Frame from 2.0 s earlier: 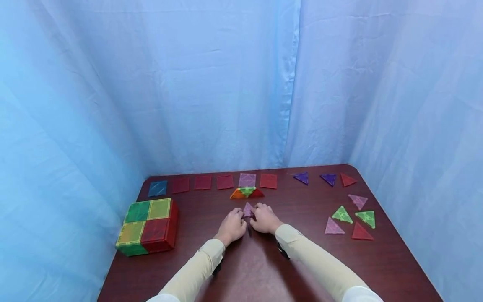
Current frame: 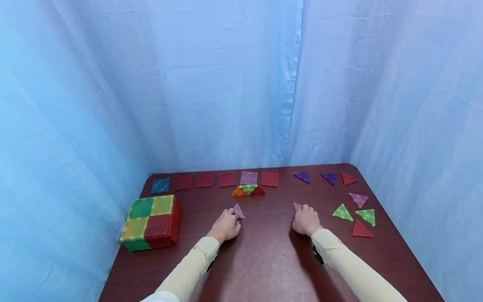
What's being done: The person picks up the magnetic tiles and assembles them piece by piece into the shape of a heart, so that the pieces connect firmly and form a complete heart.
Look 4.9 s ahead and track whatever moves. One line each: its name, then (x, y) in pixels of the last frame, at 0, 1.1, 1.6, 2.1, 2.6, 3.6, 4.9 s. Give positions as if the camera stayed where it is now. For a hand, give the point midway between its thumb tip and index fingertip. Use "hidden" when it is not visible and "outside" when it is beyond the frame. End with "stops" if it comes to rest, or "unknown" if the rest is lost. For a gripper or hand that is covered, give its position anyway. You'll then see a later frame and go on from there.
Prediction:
pink triangle tile: (298, 208) (251, 206) stops
green triangle tile: (342, 213) (342, 213) (342, 213) (342, 213) (347, 216) (301, 201) (260, 209)
left hand: (242, 219) (251, 216) (253, 217) (253, 218) (253, 218) (253, 219) (246, 210)
right hand: (301, 214) (257, 211) (257, 211) (273, 208) (327, 209) (299, 210) (263, 207)

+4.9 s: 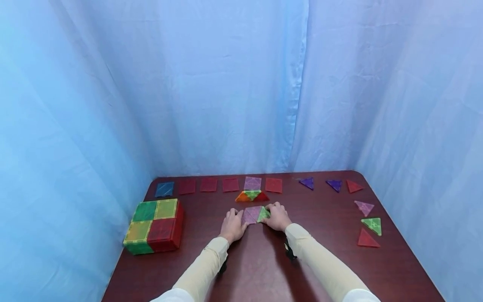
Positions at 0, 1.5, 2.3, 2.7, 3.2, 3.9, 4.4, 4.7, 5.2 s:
pink triangle tile: (247, 218) (243, 209) stops
pink triangle tile: (255, 213) (251, 208) stops
green triangle tile: (263, 216) (260, 209) stops
purple triangle tile: (308, 183) (308, 183) (308, 183) (308, 183) (307, 181) (288, 207) (254, 219) (250, 216) (245, 219)
left hand: (249, 216) (243, 208) (243, 208) (243, 208) (242, 208) (244, 218) (257, 224) (254, 224) (248, 225)
right hand: (267, 213) (267, 205) (268, 206) (296, 194) (305, 189) (293, 211) (262, 226) (258, 226) (283, 210)

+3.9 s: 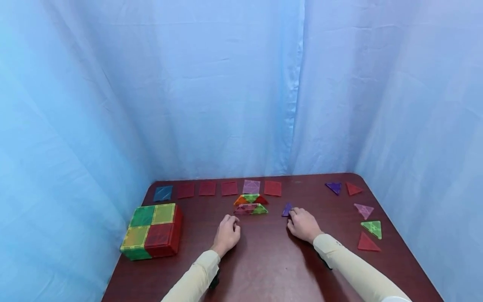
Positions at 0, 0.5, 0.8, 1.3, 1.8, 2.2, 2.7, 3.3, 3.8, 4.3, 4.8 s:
purple triangle tile: (288, 211) (253, 223) (249, 221) (244, 223) (242, 224) (242, 224) (243, 225) stops
pink triangle tile: (365, 211) (365, 211) (365, 211) (365, 211) (356, 207) (349, 205) (317, 206) (270, 227) (255, 227) (255, 226) (254, 223)
left hand: (242, 223) (256, 228) (253, 228) (247, 230) (245, 231) (246, 232) (247, 233) (253, 237) stops
right hand: (292, 215) (261, 230) (257, 231) (282, 214) (353, 208) (339, 208) (314, 211) (275, 231) (259, 235) (262, 233) (294, 219)

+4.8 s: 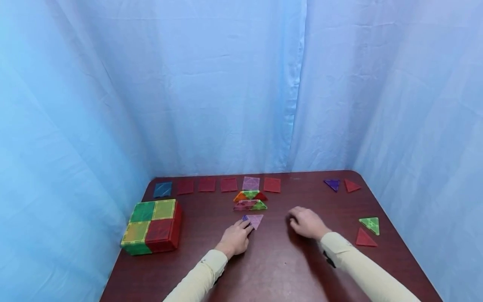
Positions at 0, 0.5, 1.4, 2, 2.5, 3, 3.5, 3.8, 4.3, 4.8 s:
green triangle tile: (371, 224) (341, 219) (294, 211) (261, 220) (262, 222) (264, 222) (262, 223) (264, 224) (260, 216) (258, 216)
left hand: (254, 230) (252, 230) (252, 229) (253, 229) (253, 229) (250, 225) (245, 223) (246, 225) (243, 214) (241, 214)
right hand: (293, 215) (358, 225) (297, 222) (264, 231) (270, 229) (311, 222) (274, 221) (268, 223) (265, 213) (264, 213)

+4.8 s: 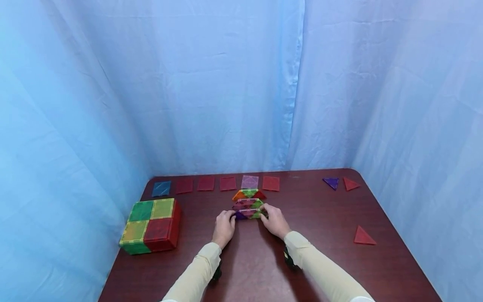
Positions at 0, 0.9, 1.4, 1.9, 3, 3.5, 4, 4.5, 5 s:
purple triangle tile: (332, 182) (331, 180) (319, 188) (294, 212) (262, 232) (255, 234) stops
red triangle tile: (350, 184) (350, 184) (350, 184) (350, 184) (350, 184) (350, 184) (351, 182) (329, 191) (304, 213)
left hand: (239, 213) (238, 215) (238, 216) (238, 220) (261, 237) (254, 239) stops
right hand: (263, 211) (327, 187) (320, 194) (298, 215) (275, 229) (323, 191) (340, 186) (329, 197) (308, 211)

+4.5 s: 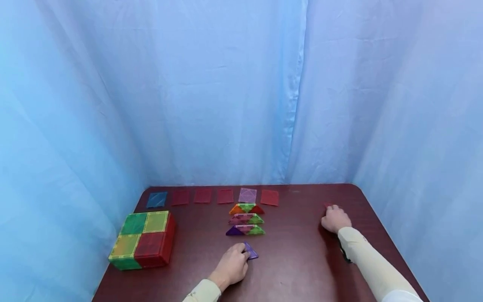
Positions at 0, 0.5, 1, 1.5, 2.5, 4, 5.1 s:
purple triangle tile: (251, 252) (250, 253) (256, 254) (257, 256) (253, 257) (248, 256) (239, 246)
red triangle tile: (329, 207) (303, 230) (282, 239) (265, 250) (258, 249) (257, 249) (250, 244)
red triangle tile: (364, 260) (364, 260) (364, 260) (364, 260) (363, 262) (269, 253) (260, 246)
left hand: (251, 256) (252, 258) (257, 262) (259, 265) (257, 260) (253, 255) (241, 242)
right hand: (330, 213) (307, 229) (285, 246) (269, 253) (356, 245) (267, 251) (263, 242)

